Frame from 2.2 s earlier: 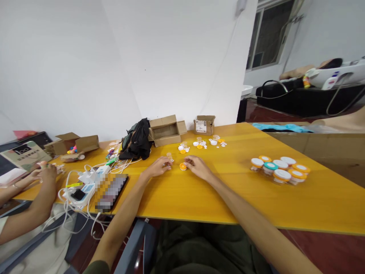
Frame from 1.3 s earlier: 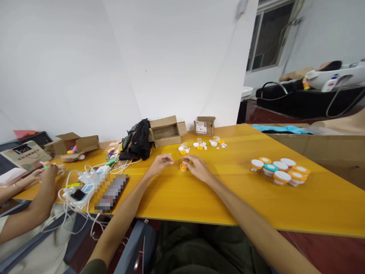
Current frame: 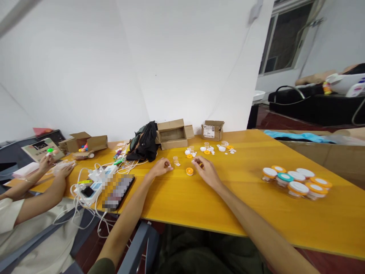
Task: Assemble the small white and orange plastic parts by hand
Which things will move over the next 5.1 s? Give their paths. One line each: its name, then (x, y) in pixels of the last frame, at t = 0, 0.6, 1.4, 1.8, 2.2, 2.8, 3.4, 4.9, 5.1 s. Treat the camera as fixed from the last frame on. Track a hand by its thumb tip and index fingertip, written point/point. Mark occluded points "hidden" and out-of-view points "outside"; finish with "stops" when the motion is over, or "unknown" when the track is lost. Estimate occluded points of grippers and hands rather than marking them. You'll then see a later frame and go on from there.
tiny white plastic piece: (171, 168) (172, 164) (178, 161) (183, 162) (183, 162) (185, 163) (187, 164) hidden hidden
left hand: (174, 169)/(170, 167) (176, 166)/(171, 164) (181, 162)/(178, 162) (186, 163)/(183, 159) (186, 163)/(181, 162) (189, 166)/(184, 164) (190, 168)/(189, 165) stops
right hand: (192, 161)/(191, 164) (192, 161)/(190, 163) (190, 163)/(187, 166) (189, 163)/(185, 165) (190, 162)/(188, 167) (189, 163)/(189, 167) (190, 164)/(189, 167) (190, 165)/(182, 159) (190, 165)/(182, 160)

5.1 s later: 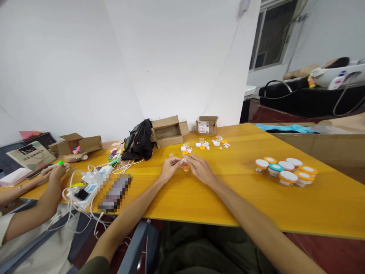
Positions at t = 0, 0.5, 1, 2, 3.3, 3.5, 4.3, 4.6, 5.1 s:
small white plastic housing: (184, 161) (184, 161) (184, 161) (183, 161) (184, 161) (186, 159) (190, 154) (190, 153) (187, 158)
left hand: (185, 162)/(184, 163) (185, 163)/(183, 164) (186, 163)/(184, 165) (186, 163)/(184, 165) (184, 164)/(184, 161) (181, 164)/(183, 159) (174, 162)/(176, 164) (177, 161)/(180, 163) (184, 163)/(182, 163)
right hand: (186, 162)/(178, 157) (186, 163)/(178, 159) (187, 163)/(179, 159) (185, 162)/(178, 161) (184, 162)/(181, 161) (185, 160)/(183, 159) (188, 155)/(190, 155) (190, 154)/(188, 153) (187, 156)/(186, 161)

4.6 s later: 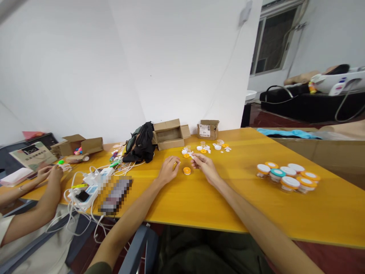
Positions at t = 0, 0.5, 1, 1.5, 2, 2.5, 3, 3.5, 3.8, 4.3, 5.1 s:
small white plastic housing: (192, 156) (188, 161) (185, 163) (186, 163) (185, 163) (184, 165) (186, 164) (186, 163) (184, 162) (186, 166) (186, 166)
left hand: (178, 164)/(181, 166) (185, 166)/(184, 166) (186, 165)/(181, 162) (186, 165)/(182, 161) (187, 167)/(183, 162) (188, 168)/(183, 164) (186, 166)/(186, 166) (187, 166)/(185, 167) (186, 165)/(184, 166) (189, 167)/(186, 168) (189, 168)/(187, 169)
right hand: (192, 157)/(190, 156) (189, 159)/(188, 164) (183, 165)/(183, 163) (184, 164)/(185, 163) (185, 163)/(185, 163) (182, 166)/(183, 166) (186, 162)/(186, 166) (188, 159)/(189, 166) (190, 158)/(190, 162) (183, 163)/(185, 164) (185, 162)/(185, 166)

